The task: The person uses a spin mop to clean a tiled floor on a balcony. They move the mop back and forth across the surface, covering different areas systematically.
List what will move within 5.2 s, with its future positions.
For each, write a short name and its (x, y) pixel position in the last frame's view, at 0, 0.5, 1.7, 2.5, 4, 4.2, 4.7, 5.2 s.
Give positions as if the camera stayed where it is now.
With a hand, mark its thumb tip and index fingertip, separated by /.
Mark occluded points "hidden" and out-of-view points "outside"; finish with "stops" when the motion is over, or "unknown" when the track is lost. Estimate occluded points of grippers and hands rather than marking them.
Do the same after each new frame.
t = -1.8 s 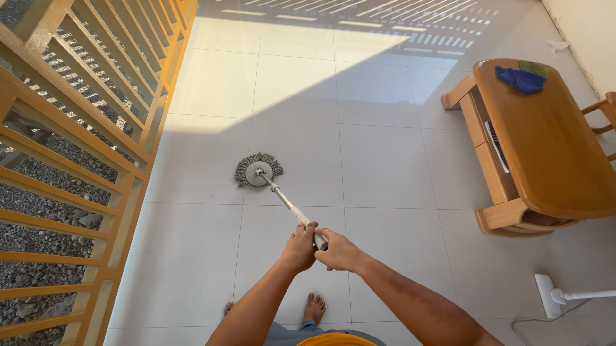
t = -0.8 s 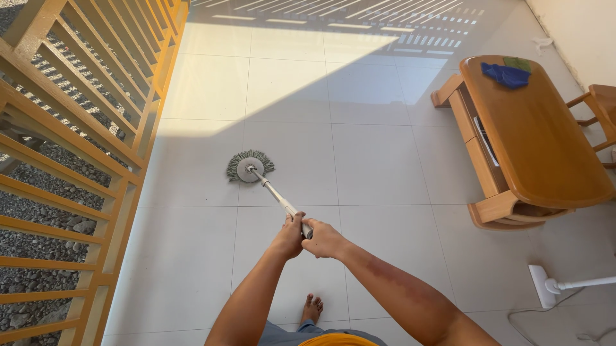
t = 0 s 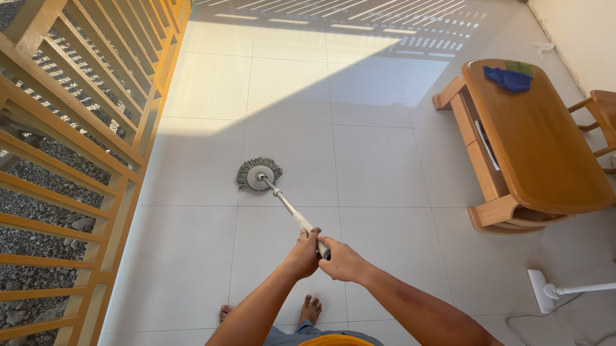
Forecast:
spin mop with round gray-green head: (278, 194) (279, 185) (282, 163) (292, 156) (343, 171) (355, 179) (391, 171) (424, 173)
left hand: (319, 257)/(318, 234) (314, 253)/(314, 228) (304, 227)/(310, 205) (299, 221)/(311, 201) (332, 247)/(349, 232) (344, 258)/(361, 244) (384, 247)/(397, 234) (408, 235)/(421, 226)
right hand: (327, 263)/(321, 239) (318, 256)/(316, 235) (303, 223)/(309, 208) (295, 215)/(306, 203) (329, 243)/(343, 231) (346, 256)/(358, 244) (393, 242)/(399, 234) (420, 230)/(422, 219)

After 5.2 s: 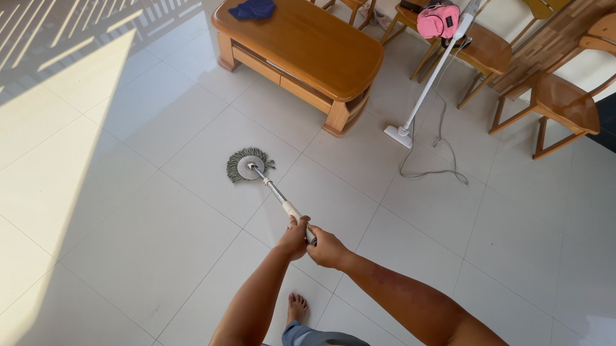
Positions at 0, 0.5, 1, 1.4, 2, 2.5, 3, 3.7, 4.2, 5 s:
spin mop with round gray-green head: (269, 184) (289, 185) (270, 166) (267, 170) (272, 203) (286, 251) (298, 262) (293, 266) (287, 303) (308, 335)
left hand: (308, 240)/(308, 219) (325, 254)/(329, 234) (285, 238)/(296, 218) (272, 241)/(286, 222) (267, 286)/(285, 267) outside/(291, 331) (275, 342)/(297, 326) (235, 330)/(263, 326) outside outside
right hand: (312, 246)/(304, 226) (330, 259)/(324, 238) (280, 237)/(291, 220) (264, 236)/(279, 224) (254, 292)/(272, 269) outside/(279, 340) outside/(286, 342) (214, 338)/(242, 334) outside outside

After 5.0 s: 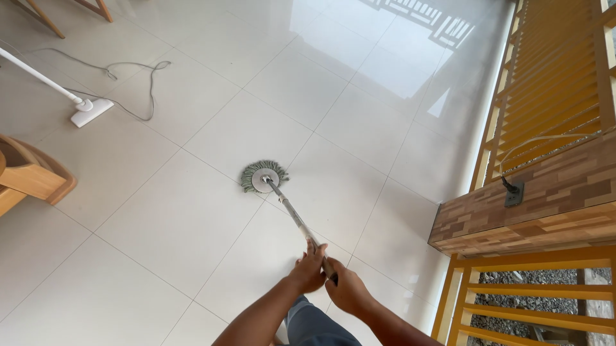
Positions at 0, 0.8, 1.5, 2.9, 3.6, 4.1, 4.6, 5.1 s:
spin mop with round gray-green head: (284, 200) (307, 147) (322, 128) (306, 79) (326, 65) (339, 36) (342, 11) outside
left hand: (326, 270)/(326, 245) (341, 210)/(339, 192) (344, 188)/(345, 173) (314, 126)/(318, 120) (331, 113)/(335, 104) (340, 78)/(345, 67) (343, 45)/(348, 39) (342, 3)/outside
right hand: (331, 277)/(326, 259) (347, 212)/(339, 198) (351, 181)/(343, 177) (310, 109)/(313, 109) (332, 93)/(334, 93) (342, 52)/(346, 54) (345, 16)/(349, 20) outside/(347, 4)

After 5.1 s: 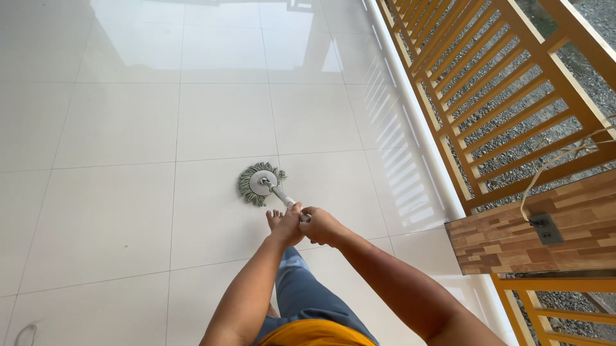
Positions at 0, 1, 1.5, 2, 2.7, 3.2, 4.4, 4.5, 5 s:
spin mop with round gray-green head: (274, 189) (260, 175) (268, 190) (275, 194) (294, 185) (300, 175) (312, 111) (311, 110) (308, 104)
left hand: (304, 228)/(297, 200) (296, 200)/(291, 176) (296, 236)/(297, 201) (318, 262)/(321, 242) (320, 259)/(327, 241) (326, 256)/(333, 235) (318, 163)/(337, 154) (327, 167)/(337, 154) (330, 153)/(336, 149)
right hand: (305, 226)/(306, 215) (289, 192)/(289, 189) (289, 234)/(294, 219) (317, 268)/(312, 259) (324, 266)/(325, 244) (331, 260)/(335, 240) (348, 159)/(347, 153) (344, 155)/(342, 150) (343, 141)/(341, 137)

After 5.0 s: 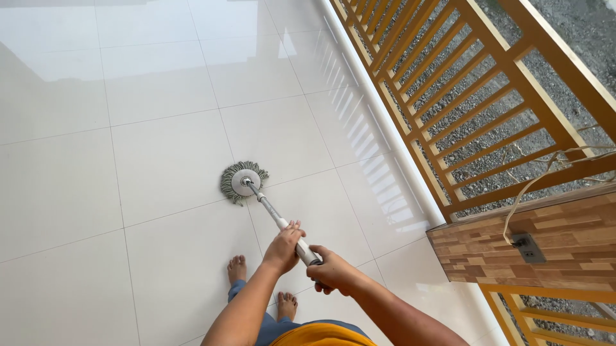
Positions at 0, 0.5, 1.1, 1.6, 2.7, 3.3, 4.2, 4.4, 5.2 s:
spin mop with round gray-green head: (263, 199) (240, 162) (218, 137) (224, 149) (204, 95) (195, 83) (190, 72) (194, 76) (226, 108)
left hand: (299, 243)/(305, 236) (271, 209)/(277, 208) (250, 188)/(256, 183) (259, 206)/(267, 199) (233, 134)/(241, 127) (221, 121)/(229, 117) (227, 117)/(231, 116) (236, 137)/(234, 126) (253, 160)/(260, 159)
right hand: (312, 272)/(309, 248) (276, 223)/(277, 206) (245, 194)/(251, 181) (260, 210)/(263, 196) (227, 119)/(227, 122) (209, 98)/(210, 104) (211, 89)/(203, 98) (212, 94)/(201, 104) (255, 161)/(260, 155)

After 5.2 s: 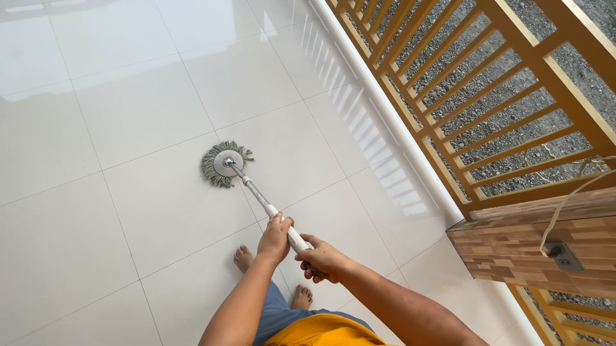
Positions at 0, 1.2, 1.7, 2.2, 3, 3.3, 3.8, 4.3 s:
spin mop with round gray-green head: (249, 184) (195, 89) (196, 53) (210, 28) (213, 11) (198, 8) (180, 7) outside
left hand: (285, 231)/(292, 227) (247, 143)/(245, 144) (248, 115)/(250, 108) (245, 88)/(249, 86) (239, 70)/(245, 62) (226, 66)/(233, 66) (211, 72)/(217, 70) (184, 47)/(193, 47)
right hand: (299, 257)/(298, 237) (238, 144)/(242, 134) (247, 96)/(247, 92) (246, 71)/(248, 70) (237, 50)/(247, 52) (220, 48)/(229, 49) (191, 43)/(205, 46) (165, 26)/(181, 29)

